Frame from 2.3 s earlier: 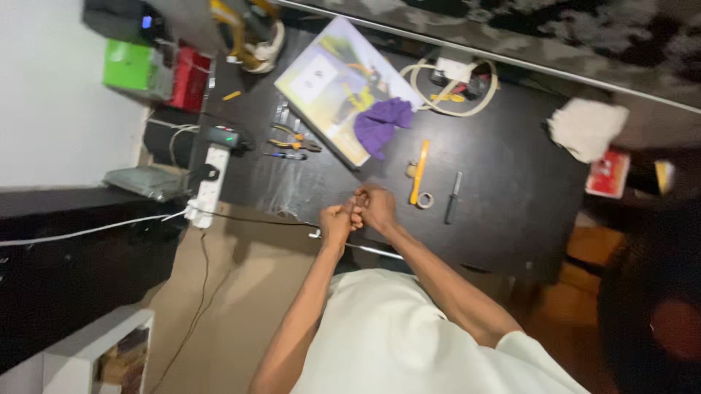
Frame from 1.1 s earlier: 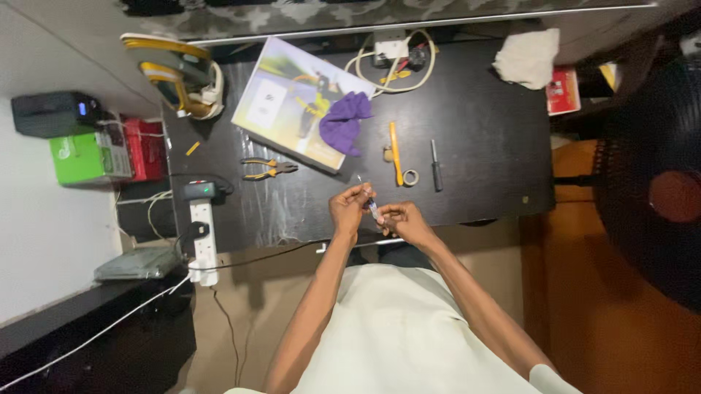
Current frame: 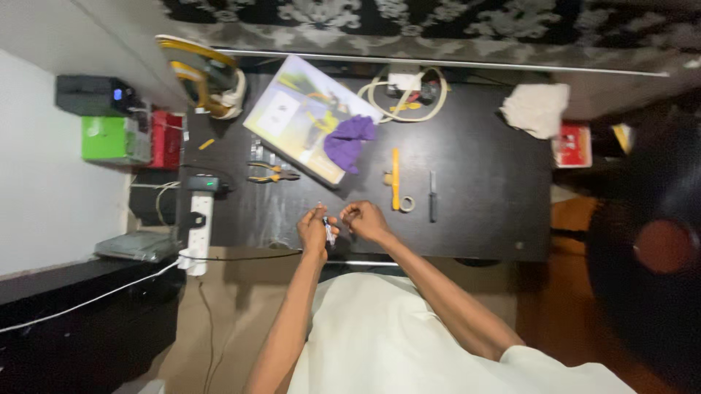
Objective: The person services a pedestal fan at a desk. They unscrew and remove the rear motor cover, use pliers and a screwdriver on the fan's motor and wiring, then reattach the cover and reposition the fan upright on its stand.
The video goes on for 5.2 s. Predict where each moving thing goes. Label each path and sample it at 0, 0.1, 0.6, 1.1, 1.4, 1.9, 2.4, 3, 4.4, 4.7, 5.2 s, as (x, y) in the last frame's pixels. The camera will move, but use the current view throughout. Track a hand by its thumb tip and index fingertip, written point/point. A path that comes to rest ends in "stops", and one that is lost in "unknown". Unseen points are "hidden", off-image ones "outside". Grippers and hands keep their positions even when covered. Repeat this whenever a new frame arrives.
blue and clear tester screwdriver: (328, 227) (311, 223) (260, 242) (305, 210) (349, 206) (385, 219) (398, 215) (386, 188) (398, 167) stops
yellow-handled pliers: (275, 173) (275, 173) (260, 172) (350, 202) (388, 224) (437, 214) (439, 196) (436, 214) (416, 221) stops
left hand: (322, 206)/(328, 210) (310, 208)/(314, 209) (260, 232)/(268, 233) (320, 204)/(324, 210) (364, 206)/(363, 217) (387, 219)/(392, 224) (395, 211)/(393, 198) (383, 179)/(372, 161) (395, 155)/(399, 145) stops
right hand: (344, 217)/(344, 219) (322, 205)/(319, 203) (263, 180)/(261, 159) (349, 214)/(357, 188) (389, 250)/(412, 220) (416, 224)/(414, 218) (416, 212)/(415, 212) (418, 238)/(420, 231) (430, 260)/(410, 240) (425, 256)/(409, 239) (421, 248)/(411, 239)

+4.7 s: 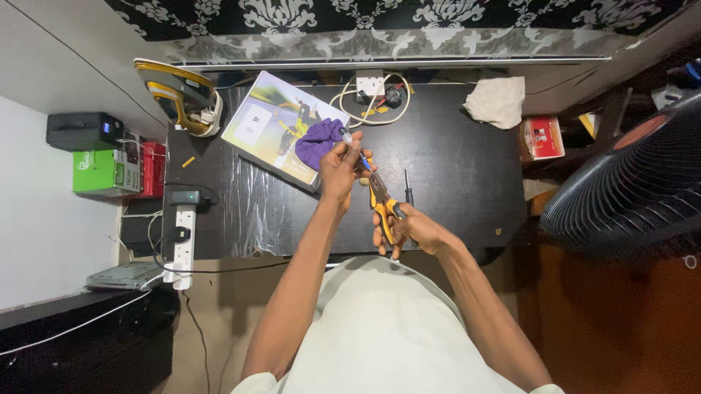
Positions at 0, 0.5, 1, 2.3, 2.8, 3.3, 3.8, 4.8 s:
blue and clear tester screwdriver: (360, 154) (359, 154) (359, 151) (335, 163) (329, 167) (332, 157) (374, 168) (346, 166)
yellow-handled pliers: (383, 202) (383, 202) (380, 198) (360, 200) (367, 214) (370, 208) (403, 219) (374, 211)
left hand: (357, 143)/(362, 135) (357, 142)/(364, 135) (356, 146)/(371, 149) (329, 150)/(340, 156) (287, 123)/(296, 123) (315, 139)/(326, 141) (360, 200)/(364, 206) (333, 152)/(353, 154)
right hand: (394, 235)/(377, 221) (389, 228)/(379, 221) (379, 201)/(377, 218) (352, 204)/(372, 220) (369, 209)/(371, 233) (372, 204)/(371, 228) (404, 215)/(402, 238) (379, 204)/(374, 232)

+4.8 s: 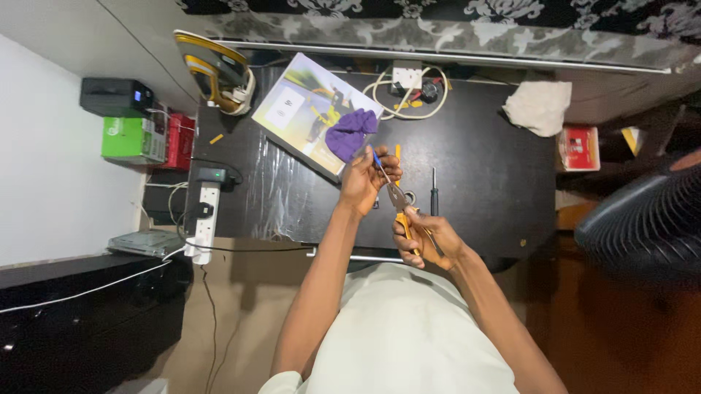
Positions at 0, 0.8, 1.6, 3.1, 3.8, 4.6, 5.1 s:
blue and clear tester screwdriver: (379, 163) (390, 168) (384, 216) (409, 215) (412, 218) (397, 189) (396, 192)
yellow-handled pliers: (403, 212) (411, 214) (468, 204) (463, 212) stops
left hand: (366, 147)/(386, 150) (391, 168)/(401, 175) (389, 216)/(393, 217) (383, 202)/(376, 201) (390, 197)/(392, 195) (393, 185)/(394, 185) (398, 190)/(400, 193)
right hand: (410, 207)/(402, 234) (408, 215)/(404, 235) (455, 208)/(473, 213) (410, 223)/(411, 224) (418, 226)/(420, 224) (409, 199)/(411, 197) (410, 197)/(412, 198)

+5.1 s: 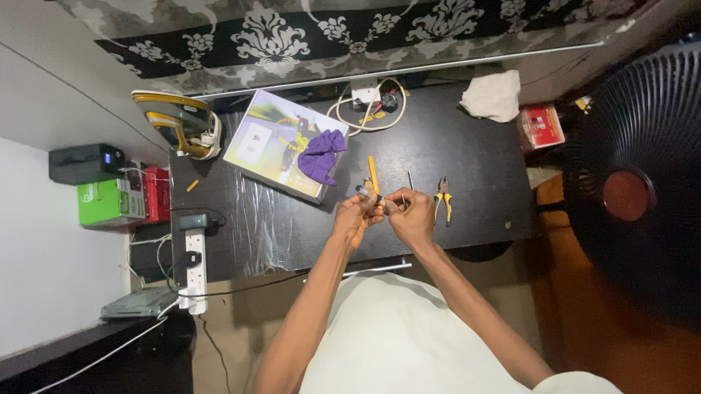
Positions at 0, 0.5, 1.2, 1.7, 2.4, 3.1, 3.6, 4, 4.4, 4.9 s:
blue and clear tester screwdriver: (372, 198) (427, 246) (517, 285) (514, 256) (540, 222) (541, 220) (541, 223) (542, 223) (548, 223) (538, 241)
left hand: (374, 195)/(377, 198) (427, 242)/(435, 244) (520, 281)/(521, 288) (514, 251)/(517, 256) (542, 219)/(543, 221) (541, 216)/(545, 219) (542, 219)/(544, 220) (543, 219)/(545, 220) (551, 220)/(552, 222) (542, 237)/(542, 234)
right hand: (385, 200)/(388, 200) (462, 217)/(437, 214) outside outside outside outside outside outside outside outside

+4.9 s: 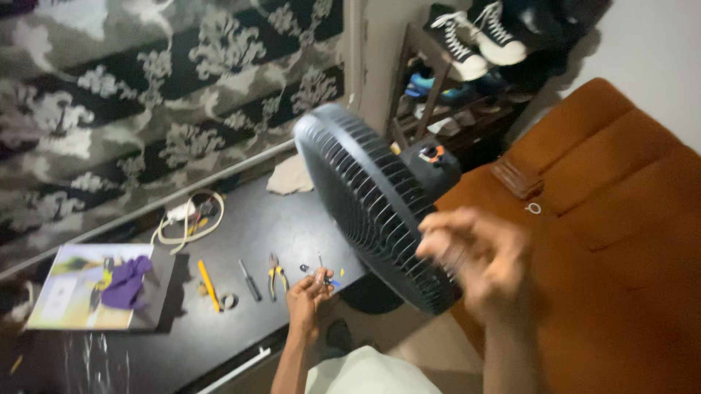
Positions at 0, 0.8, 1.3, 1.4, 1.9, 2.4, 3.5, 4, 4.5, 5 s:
blue and clear tester screwdriver: (322, 278) (223, 325) (157, 313) (155, 311) (163, 298) (161, 294) (170, 290) (178, 296) (159, 315) (163, 334)
left hand: (321, 275)/(326, 271) (212, 325)/(224, 319) (143, 309)/(161, 302) (139, 308)/(157, 299) (143, 296)/(159, 288) (147, 290)/(164, 284) (162, 285)/(174, 283) (170, 291)/(180, 291) (154, 311)/(164, 309) (155, 330)/(165, 330)
right hand: (437, 240)/(432, 233) (229, 303)/(230, 307) (159, 321)/(162, 309) (158, 324)/(159, 312) (170, 317)/(170, 311) (175, 305)/(176, 302) (179, 297)/(186, 301) (179, 295)/(185, 306) (161, 321)/(173, 325) (168, 338)/(174, 340)

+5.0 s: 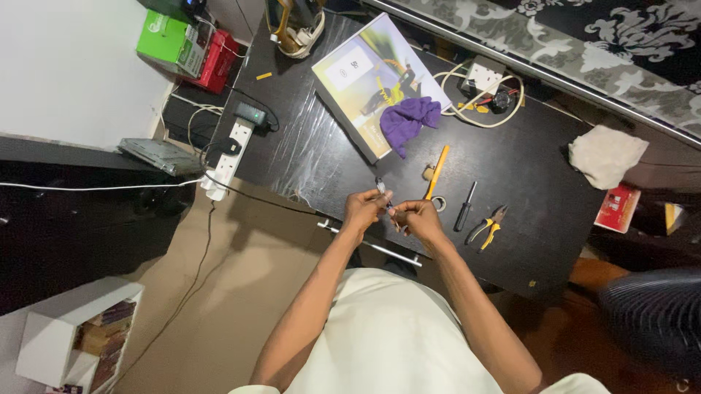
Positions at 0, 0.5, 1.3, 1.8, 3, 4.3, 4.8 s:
blue and clear tester screwdriver: (386, 199) (424, 160) stops
yellow-handled pliers: (491, 225) (491, 225) (491, 225) (491, 225) (458, 181) stops
black-handled screwdriver: (466, 208) (466, 208) (466, 208) (474, 205) (446, 187) stops
small tape roll: (438, 204) (439, 207) (440, 212) (434, 188) stops
left hand: (390, 195)/(387, 195) (367, 209)/(364, 203) (391, 217)/(389, 211) (402, 223)/(400, 218) (403, 207)/(403, 202) (423, 241)/(428, 238) (490, 304)/(494, 299)
right hand: (391, 211)/(393, 217) (424, 161)/(422, 168) (435, 212)/(448, 211) (459, 210)/(475, 201) (446, 205)/(466, 185) (440, 252)/(440, 243) (505, 323)/(504, 309)

